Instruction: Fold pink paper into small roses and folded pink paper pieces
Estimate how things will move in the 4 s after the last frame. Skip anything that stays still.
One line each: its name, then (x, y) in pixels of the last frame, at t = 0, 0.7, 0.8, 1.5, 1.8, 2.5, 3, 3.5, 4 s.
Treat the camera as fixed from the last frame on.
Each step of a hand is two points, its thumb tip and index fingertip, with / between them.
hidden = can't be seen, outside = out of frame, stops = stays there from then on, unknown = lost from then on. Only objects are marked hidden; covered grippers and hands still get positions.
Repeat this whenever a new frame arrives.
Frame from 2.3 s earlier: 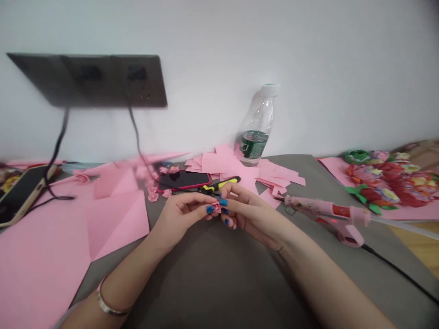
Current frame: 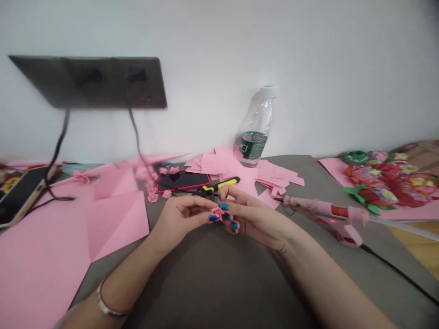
small pink paper rose: (217, 214) (209, 199) (210, 199) (209, 207) (208, 210) (207, 201) (214, 208) (216, 213) (217, 229)
left hand: (219, 213)/(219, 209) (212, 200)/(209, 195) (211, 199)/(210, 195) (212, 199)/(214, 206) (213, 203)/(212, 219) (205, 195)/(209, 191) (213, 204)/(215, 199) (217, 210)/(218, 198) (220, 218)/(218, 212)
right hand: (220, 205)/(223, 200) (215, 199)/(216, 200) (216, 199)/(216, 199) (217, 204)/(215, 212) (216, 205)/(210, 216) (221, 200)/(206, 184) (209, 204)/(197, 183) (213, 204)/(206, 171) (196, 189)/(190, 174)

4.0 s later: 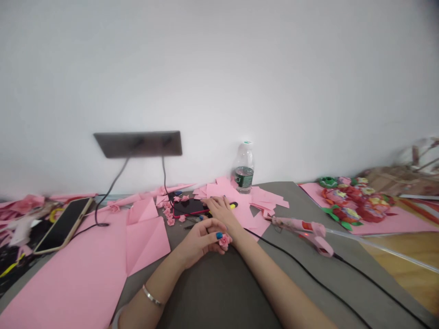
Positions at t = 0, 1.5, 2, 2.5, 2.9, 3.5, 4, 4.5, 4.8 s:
small pink paper rose: (224, 240) hidden (172, 224) (172, 224) (172, 224) hidden hidden hidden hidden
left hand: (226, 232)/(224, 230) (173, 213)/(176, 215) (162, 200)/(166, 202) (165, 200)/(168, 207) (166, 199)/(169, 206) (175, 208)/(172, 218) (161, 208)/(164, 200) (164, 212)/(167, 197) (159, 205)/(160, 197)
right hand: (204, 213)/(199, 200) (223, 199)/(218, 193) stops

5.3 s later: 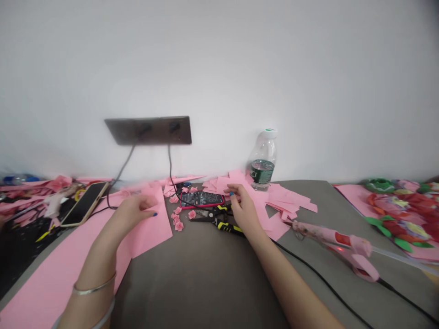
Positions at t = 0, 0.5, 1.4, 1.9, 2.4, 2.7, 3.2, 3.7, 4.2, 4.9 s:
left hand: (155, 211)/(147, 212) (151, 205)/(151, 203) (187, 184)/(191, 184) (186, 190)/(186, 193) (168, 198)/(163, 202) (164, 205)/(166, 207) (207, 205)/(210, 198) (211, 207)/(210, 199) (209, 204)/(207, 200) (212, 207)/(212, 199)
right hand: (232, 195)/(227, 187) (231, 195)/(227, 188) (231, 195)/(227, 187) (230, 195)/(227, 187) (229, 195)/(226, 188) (228, 195)/(226, 188) (214, 203)/(212, 200) (215, 205)/(215, 203) (214, 204)/(212, 209) (214, 206)/(213, 210)

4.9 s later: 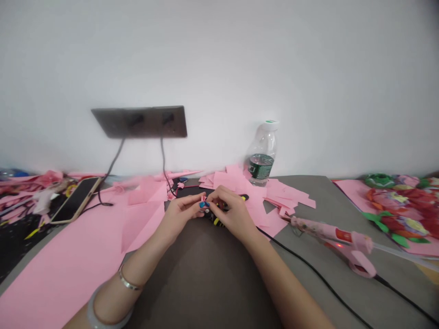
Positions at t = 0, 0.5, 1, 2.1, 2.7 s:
small pink paper rose: (204, 199) (199, 199) (195, 198) (160, 195) hidden
left hand: (208, 204)/(208, 195) (207, 203)/(210, 206) (198, 196)/(199, 190) (163, 195)/(166, 195) (162, 197)/(159, 193)
right hand: (210, 202)/(208, 207) (207, 205)/(203, 212) (216, 197)/(211, 193) stops

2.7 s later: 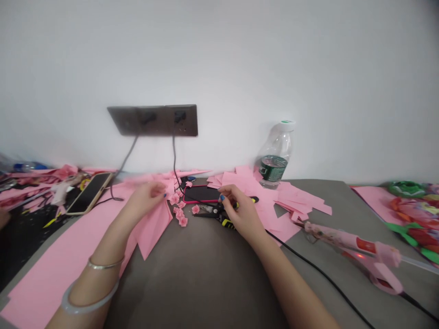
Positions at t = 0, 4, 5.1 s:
flat pink paper sheet: (69, 256) outside outside
creased pink paper piece: (152, 227) (142, 219) (142, 219)
left hand: (171, 194)/(168, 190) outside unknown
right hand: (224, 198)/(220, 194) (233, 202)/(228, 204) outside/(252, 322)

